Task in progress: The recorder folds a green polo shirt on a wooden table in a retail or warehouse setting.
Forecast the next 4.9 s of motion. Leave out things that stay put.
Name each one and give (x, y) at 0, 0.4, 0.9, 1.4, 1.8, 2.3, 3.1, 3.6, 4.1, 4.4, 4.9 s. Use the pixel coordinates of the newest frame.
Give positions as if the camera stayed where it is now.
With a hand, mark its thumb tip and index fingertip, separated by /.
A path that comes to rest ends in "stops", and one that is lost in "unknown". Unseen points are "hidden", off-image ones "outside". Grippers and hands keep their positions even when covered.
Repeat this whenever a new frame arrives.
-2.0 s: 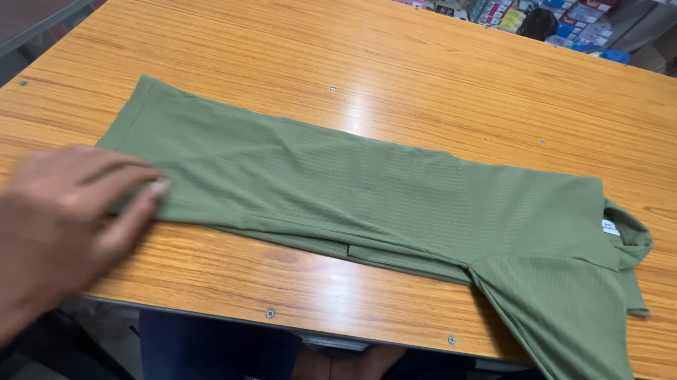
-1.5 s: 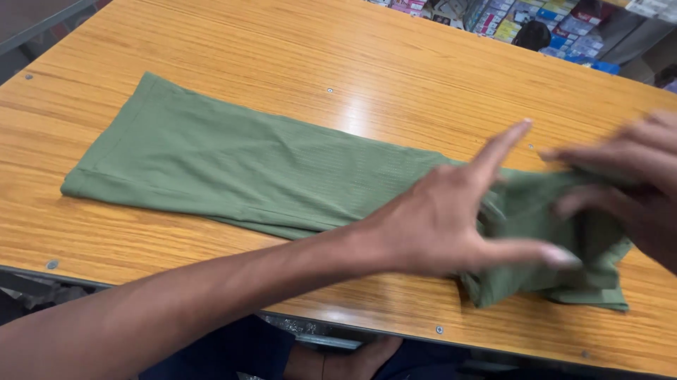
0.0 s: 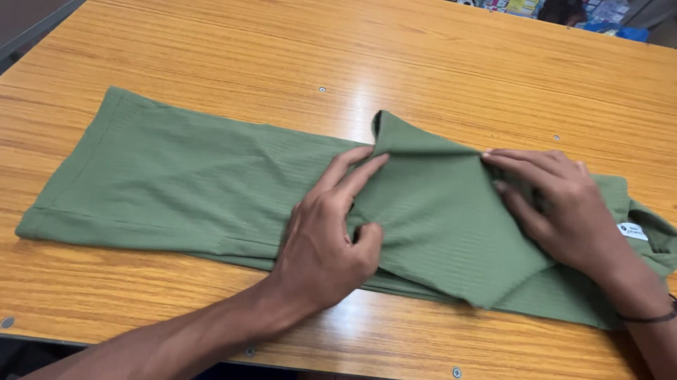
green polo shirt: (365, 216) (367, 223) (369, 224) (370, 223) (369, 215) (374, 221) (365, 222) (366, 227) (379, 207) (378, 207) (368, 231)
left hand: (367, 224)/(379, 153) (383, 200)/(369, 178) (359, 207)/(367, 169) (384, 210)/(381, 169) (364, 193)/(381, 167) (359, 193)/(373, 142) (236, 215)/(233, 144) (231, 177)/(213, 133) (373, 224)/(390, 160) (369, 219)/(385, 155) (367, 223)/(380, 160)
right hand: (502, 190)/(487, 163) (492, 208)/(487, 184) (481, 243)/(479, 176) (487, 245)/(477, 178) (487, 241)/(476, 176) (488, 244)/(481, 178) (486, 252)/(475, 181) (481, 245)/(474, 177) (410, 221)/(412, 153) (415, 220)/(425, 149) (533, 239)/(545, 175)

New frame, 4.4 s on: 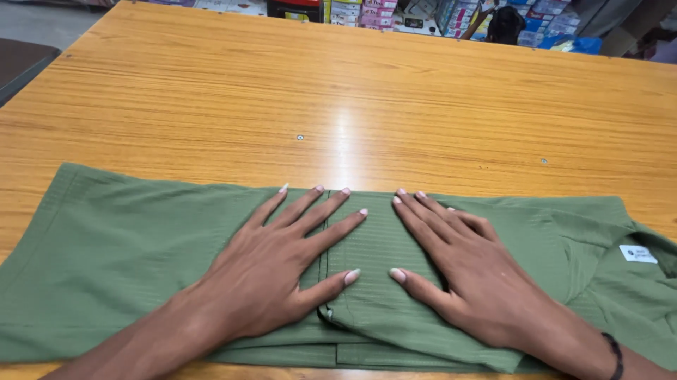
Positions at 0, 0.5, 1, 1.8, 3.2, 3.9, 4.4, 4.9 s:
green polo shirt: (360, 264) (354, 287) (367, 260) (407, 191) (419, 193) (438, 196) (431, 192) (402, 164)
left hand: (351, 279)/(362, 209) (349, 284)/(358, 214) (352, 278)/(356, 207) (340, 251)/(310, 198) (351, 284)/(347, 230) outside (366, 378)/(405, 285) (414, 368)/(430, 302)
right hand: (400, 275)/(402, 198) (524, 279)/(526, 209) (518, 228)/(506, 169) (486, 161)/(483, 125) (496, 163)/(500, 140) (496, 148)/(501, 120) (475, 154)/(476, 124) (427, 116)/(418, 88)

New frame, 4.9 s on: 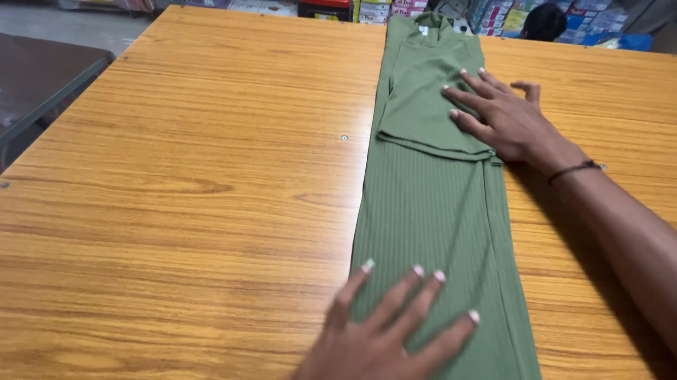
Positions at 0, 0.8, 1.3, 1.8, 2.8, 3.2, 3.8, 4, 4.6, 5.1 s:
green polo shirt: (432, 169) (423, 183) (423, 185) (422, 186) (420, 185) (417, 182) (421, 184) (421, 189) stops
left hand: (447, 379)/(463, 312) (389, 296)/(398, 243) (372, 273)/(373, 246) (376, 275)/(354, 268) (409, 366)/(395, 345) outside/(440, 316) outside outside outside outside
right hand: (457, 118)/(447, 90) (446, 331)/(419, 248) (436, 342)/(408, 293) (442, 350)/(435, 329) (467, 266)/(475, 258) (502, 223)/(491, 217) (489, 297)/(492, 304) (466, 337)/(443, 311) (444, 330)/(402, 254) (452, 331)/(407, 256)

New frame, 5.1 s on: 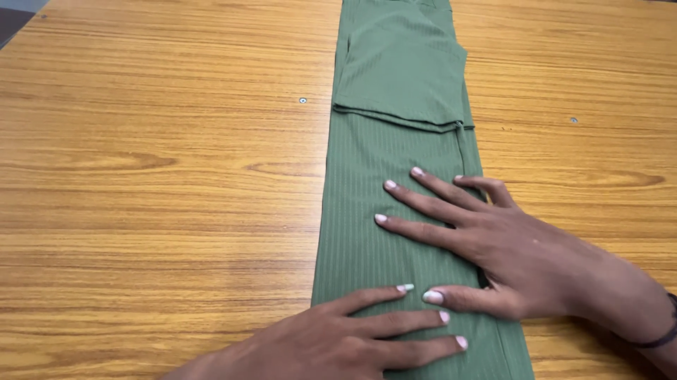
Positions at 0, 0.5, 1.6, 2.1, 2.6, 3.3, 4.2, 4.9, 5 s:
green polo shirt: (400, 146) (404, 143) (413, 143) (412, 145) stops
left hand: outside outside outside outside (326, 190)/(340, 166) (357, 118)/(364, 105) (345, 103)/(352, 102) (325, 106)/(346, 104) (324, 108)/(345, 103)
right hand: (433, 288)/(386, 215) (432, 267)/(400, 187) (470, 173)/(459, 132) (473, 172)/(476, 129) (460, 168)/(471, 128) (457, 162)/(470, 125) (462, 155)/(469, 130) (457, 162)/(463, 140) (457, 164)/(463, 141)

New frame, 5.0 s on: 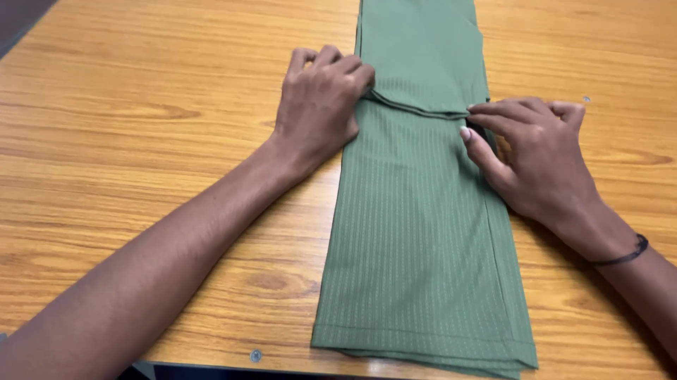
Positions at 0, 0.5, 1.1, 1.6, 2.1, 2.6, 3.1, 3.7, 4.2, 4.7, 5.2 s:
green polo shirt: (419, 129) (420, 129) (415, 131) (415, 128) (415, 133) (421, 137) (421, 138) (424, 130) (424, 137) (424, 137) (432, 139)
left hand: (342, 89)/(362, 85) (367, 99)/(361, 88) (360, 102)/(359, 100) (359, 94)/(362, 90) (380, 105)/(379, 105) (375, 99)/(375, 106) (372, 101)/(376, 106) (400, 140)/(412, 89) (393, 140)/(410, 99) (385, 120)/(407, 90) (383, 130)/(405, 98)
right hand: (465, 144)/(473, 124) (473, 144)/(473, 118) (490, 136)/(479, 125) (486, 132)/(482, 117) (487, 128)/(481, 115) (491, 129)/(489, 122) (492, 131)/(486, 125) (438, 217)/(422, 133) (421, 372)/(382, 259) (403, 292)/(357, 217) outside/(329, 354)

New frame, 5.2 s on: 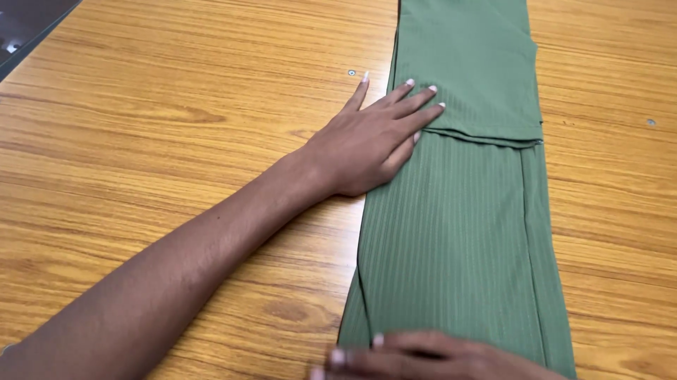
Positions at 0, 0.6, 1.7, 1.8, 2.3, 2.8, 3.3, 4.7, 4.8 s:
green polo shirt: (465, 150) (459, 153) (456, 154) (454, 154) (459, 154) (462, 154) (459, 148) (454, 143) (453, 142)
left hand: (411, 137)/(436, 103) (410, 141)/(433, 106) (412, 144)/(432, 109) (411, 144)/(432, 109) (414, 144)/(436, 109) (414, 145)/(436, 109) (411, 138)/(438, 104) (419, 123)/(414, 115) (417, 117)/(411, 111)
right hand: outside/(346, 371) outside/(365, 370) (390, 369)/(362, 346) (374, 341)/(345, 303) outside/(326, 345) (405, 370)/(347, 304) (540, 119)/(522, 102) (505, 132)/(508, 117) (502, 135)/(507, 118)

